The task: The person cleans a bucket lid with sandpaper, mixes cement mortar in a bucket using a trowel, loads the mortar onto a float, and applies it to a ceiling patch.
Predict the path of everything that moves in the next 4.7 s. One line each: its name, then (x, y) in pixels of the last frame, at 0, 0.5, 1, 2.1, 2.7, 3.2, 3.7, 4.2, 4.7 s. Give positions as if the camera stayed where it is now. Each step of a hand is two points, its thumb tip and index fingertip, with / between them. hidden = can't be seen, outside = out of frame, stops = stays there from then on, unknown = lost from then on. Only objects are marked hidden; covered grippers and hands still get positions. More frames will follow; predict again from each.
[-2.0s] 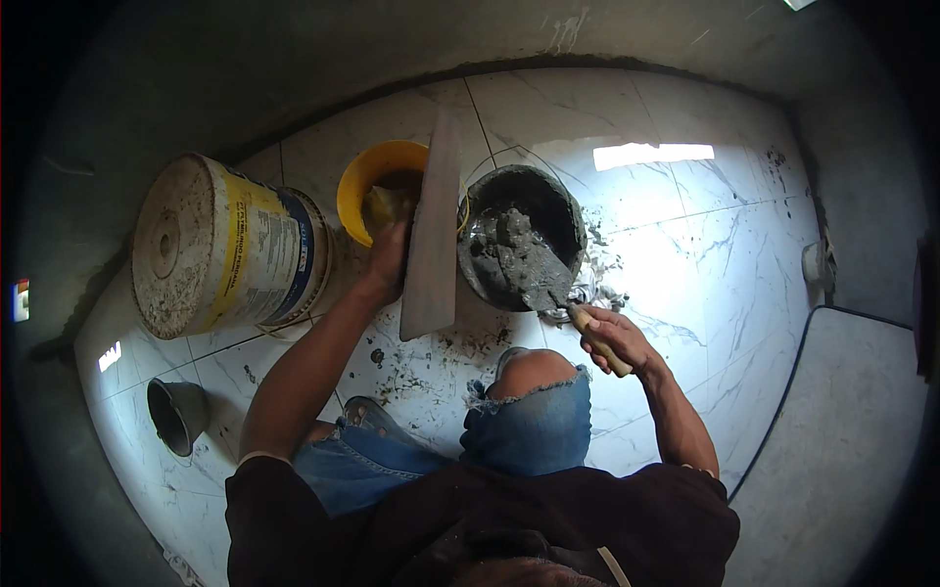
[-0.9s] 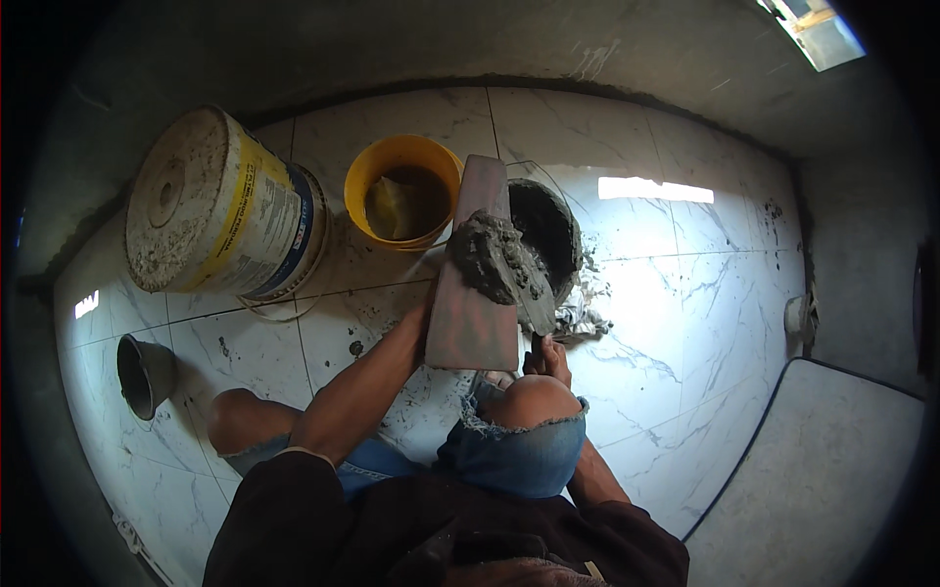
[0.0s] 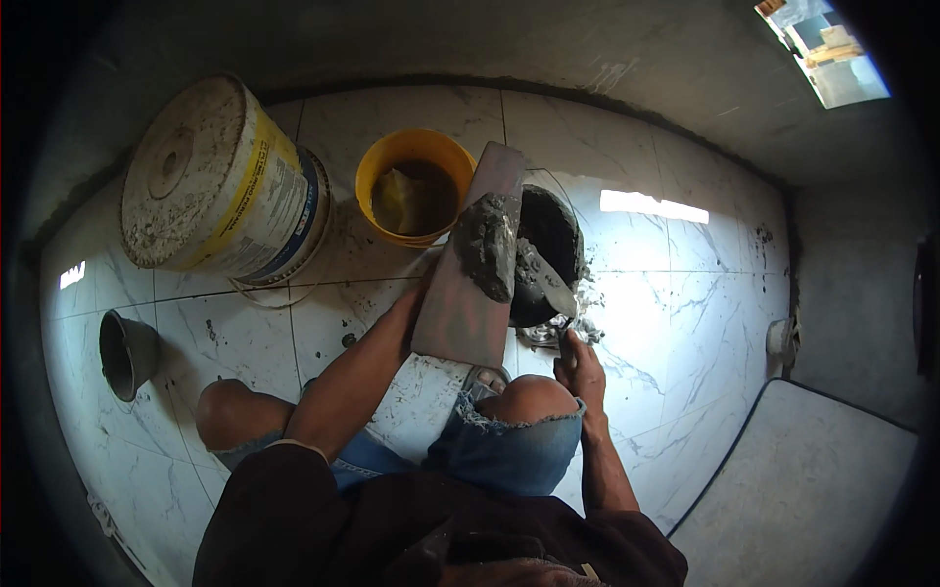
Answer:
metal trowel with wooden handle: (557, 298) (569, 319) (569, 319) hidden hidden hidden hidden hidden hidden
right hand: (561, 357)/(570, 324) (504, 273)/(507, 238) unknown

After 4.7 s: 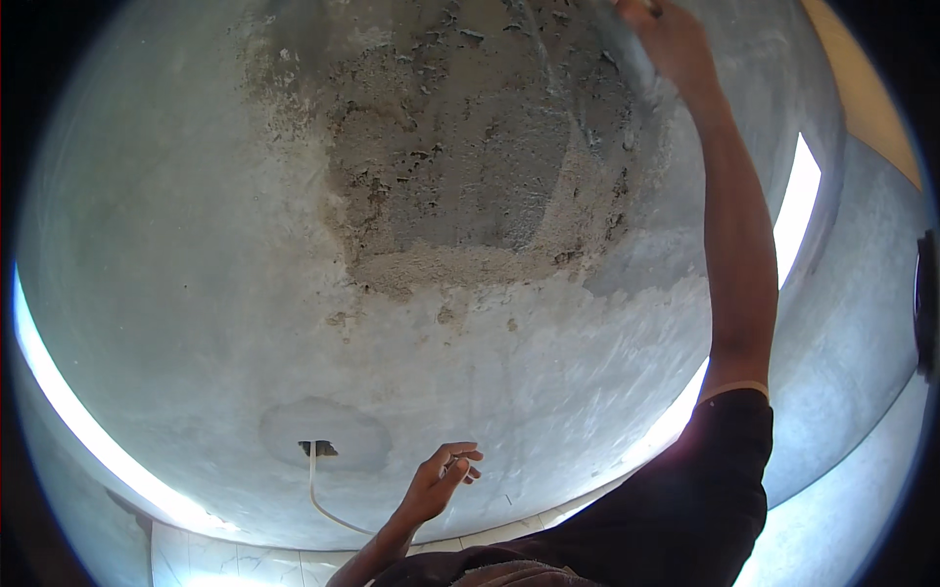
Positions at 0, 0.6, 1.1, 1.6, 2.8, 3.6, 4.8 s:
long wooden plastering float: (629, 9) (596, 42) (394, 65) outside (698, 27) (584, 102) (460, 9)
left hand: (463, 460)/(473, 448) (450, 456)/(460, 445) (438, 459)/(447, 449) (396, 482)/(407, 470) (466, 470)/(473, 460) (445, 495)/(453, 484) (415, 485)/(423, 476)
right hand: (619, 1)/(638, 7) (604, 78)/(635, 68) (446, 70)/(479, 43) outside (693, 11)/(722, 29) (608, 137)/(601, 161) outside

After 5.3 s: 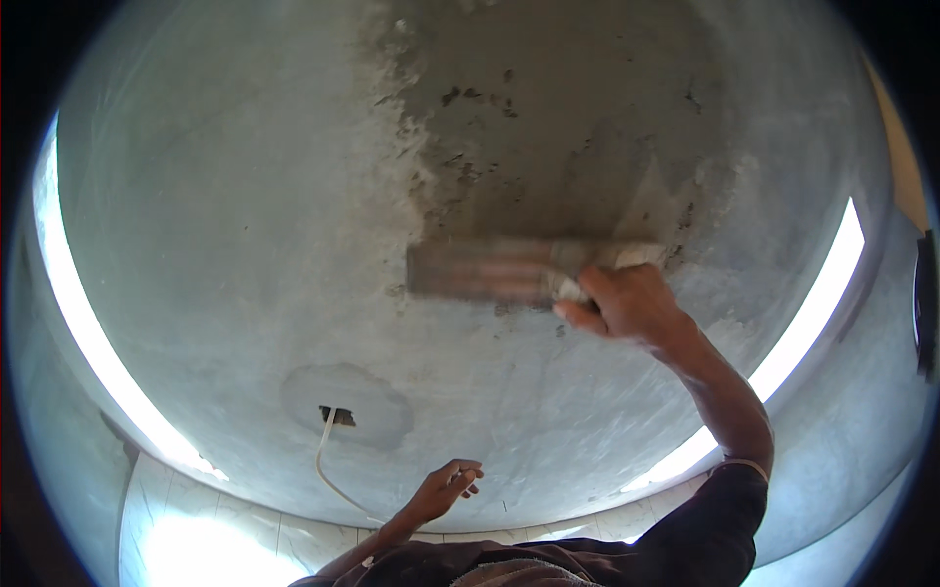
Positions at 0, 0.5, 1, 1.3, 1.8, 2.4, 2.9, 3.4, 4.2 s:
long wooden plastering float: (532, 271) (782, 126) (787, 108) (741, 186) (607, 132) (656, 119) (524, 129) (705, 185) (513, 213)
left hand: (472, 473)/(479, 467) (507, 475)/(509, 469) (525, 460)/(527, 455) (519, 473)/(521, 468) (532, 466)/(534, 460) (518, 472)/(521, 467) (480, 472)/(486, 466) (463, 493)/(469, 486) (454, 469)/(459, 464)
right hand: (563, 309)/(582, 284) (781, 120)/(794, 122) (785, 99)/(795, 112) (765, 195)/(745, 221) (649, 131)/(623, 149) (704, 97)/(674, 133) (547, 106)/(563, 133) (734, 186)/(713, 207) (542, 222)/(567, 224)

